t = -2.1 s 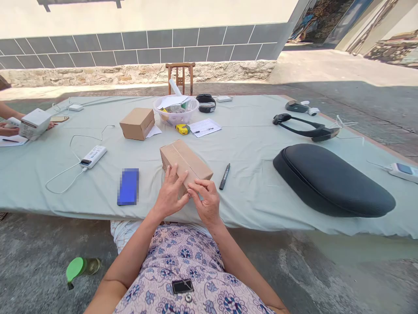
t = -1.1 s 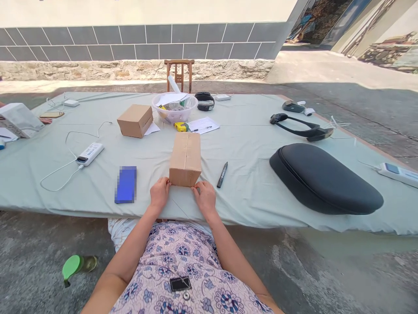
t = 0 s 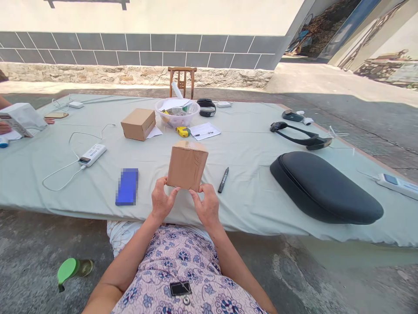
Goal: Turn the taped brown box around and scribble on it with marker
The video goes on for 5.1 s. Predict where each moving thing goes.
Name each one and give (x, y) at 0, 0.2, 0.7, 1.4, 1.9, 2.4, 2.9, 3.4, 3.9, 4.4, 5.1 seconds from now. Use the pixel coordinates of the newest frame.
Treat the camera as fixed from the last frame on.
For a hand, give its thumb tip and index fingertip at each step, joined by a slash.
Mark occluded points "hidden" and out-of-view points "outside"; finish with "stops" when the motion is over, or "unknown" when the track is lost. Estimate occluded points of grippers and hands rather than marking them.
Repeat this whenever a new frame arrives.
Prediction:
taped brown cardboard box: (187, 166) (186, 167) (188, 168) (195, 172) (192, 179) (188, 177) (185, 173) (184, 173) (181, 174) (182, 173) (187, 176)
left hand: (177, 187)/(168, 180) (174, 186)/(165, 176) (181, 193)/(157, 169) (176, 200)/(163, 173) (168, 202)/(161, 175) (159, 180)/(162, 174) (157, 179)/(154, 171) (182, 189)/(154, 171) (160, 180)/(154, 173) (157, 183)/(157, 182) (165, 183)/(158, 178)
right hand: (192, 189)/(197, 194) (192, 191)/(194, 197) (179, 199)/(177, 202) (188, 193)/(197, 173) (219, 180)/(223, 170) (214, 181)/(211, 176) (208, 186)/(211, 177) (186, 190)/(209, 177) (203, 187)/(204, 178) (200, 193)/(200, 193) (208, 189)/(214, 188)

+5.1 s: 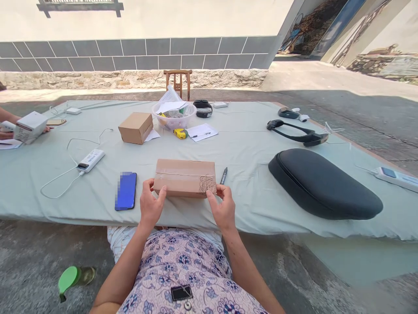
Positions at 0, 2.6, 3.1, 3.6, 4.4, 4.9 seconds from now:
taped brown cardboard box: (185, 178) (186, 179) (186, 179) (185, 178) (180, 175) (191, 172)
left hand: (164, 186)/(156, 181) (168, 185)/(157, 173) (167, 186)/(160, 173) (177, 185)/(166, 176) (157, 182)/(158, 174) (162, 187)/(165, 183)

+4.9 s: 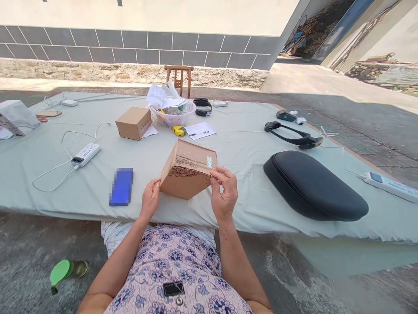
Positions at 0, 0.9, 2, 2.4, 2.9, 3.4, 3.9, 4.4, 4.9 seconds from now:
taped brown cardboard box: (187, 169) (180, 169) (178, 171) (181, 181) (178, 200) (181, 201) (180, 194) (196, 183) (182, 185)
left hand: (157, 184)/(161, 179) (163, 167)/(168, 160) (159, 177)/(164, 170) (155, 188)/(153, 169) (155, 181)/(156, 178) (175, 190)/(157, 186) (158, 177)/(156, 168) (174, 189)/(172, 168) (164, 176)/(156, 166)
right hand: (213, 178)/(209, 173) (200, 178)/(196, 170) (206, 179)/(212, 164) (206, 186)/(211, 160) (206, 186)/(203, 184) (186, 193)/(199, 190) (205, 176)/(200, 175) (224, 171)/(217, 174) (207, 186)/(207, 184)

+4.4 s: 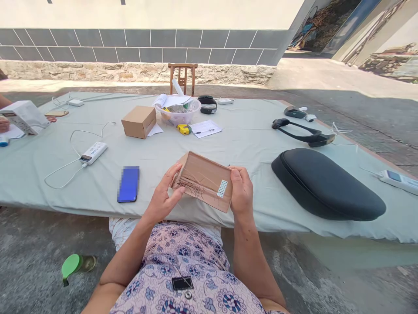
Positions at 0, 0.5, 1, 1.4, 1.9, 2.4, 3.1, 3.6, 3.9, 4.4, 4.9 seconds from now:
taped brown cardboard box: (204, 181) (189, 183) (188, 179) (190, 175) (192, 170) stops
left hand: (182, 187)/(180, 165) (171, 174)/(163, 164) (182, 173)/(182, 155) (180, 160)/(177, 153) (180, 156)/(178, 149) (181, 160)/(178, 148) (173, 155)/(176, 149) unknown
right hand: (232, 169)/(225, 172) (216, 183)/(215, 181) (197, 188)/(203, 176) (197, 178)/(205, 162) (198, 173)/(203, 160) (198, 174)/(202, 162) (199, 175)/(206, 160) (206, 173)/(207, 164) (214, 169)/(219, 156) (191, 159)/(201, 153) (201, 160)/(205, 148)

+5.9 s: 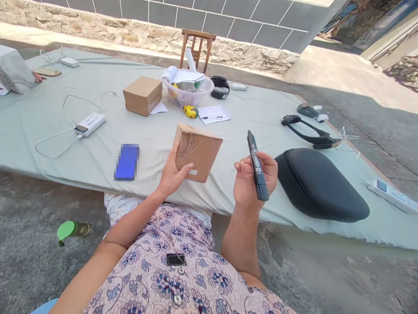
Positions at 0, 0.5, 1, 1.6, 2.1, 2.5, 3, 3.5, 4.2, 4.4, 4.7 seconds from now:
taped brown cardboard box: (197, 154) (195, 150) (198, 148) (190, 140) stops
black marker: (257, 166) (210, 179) (222, 177) (224, 163) stops
smartphone with blue screen: (127, 162) (127, 162) (127, 162) (127, 162) (132, 159) (132, 162) (136, 165) (138, 162) (176, 169) (176, 169) (169, 165)
left hand: (192, 163)/(180, 141) (194, 166)/(178, 142) (193, 167)/(180, 145) (181, 161)/(175, 147) (132, 148)/(123, 143) (128, 154)/(125, 157) (127, 156)/(130, 161) (131, 155)/(131, 156) (169, 161)/(164, 161) (168, 161)/(163, 162) (160, 157)/(155, 158)
right hand: (242, 164)/(254, 154) (198, 175)/(194, 169) (208, 170)/(206, 164) (225, 172)/(222, 160) (223, 171)/(218, 160) (224, 172)/(218, 160) (233, 171)/(237, 160) (226, 173)/(227, 166) (169, 198)/(170, 186) (172, 196)/(171, 191) (170, 198)/(169, 184)

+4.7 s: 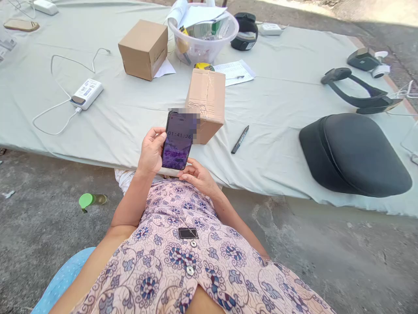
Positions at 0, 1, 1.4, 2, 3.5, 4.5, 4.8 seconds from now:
taped brown cardboard box: (206, 103) (206, 103) (207, 108) (204, 110) (217, 124) (214, 140) (204, 137)
smartphone with blue screen: (179, 140) (132, 135) stops
left hand: (168, 132)/(163, 133) (150, 119)/(137, 104) (195, 142)/(188, 120) (189, 142)/(191, 125) (197, 159)/(172, 121) (179, 146)/(174, 122) (167, 127)/(170, 128)
right hand: (181, 175)/(179, 160) (203, 155)/(202, 150) (198, 153)/(211, 133) (191, 155)/(192, 143) (199, 149)/(199, 141) (252, 138)/(244, 129) (237, 144)/(232, 131)

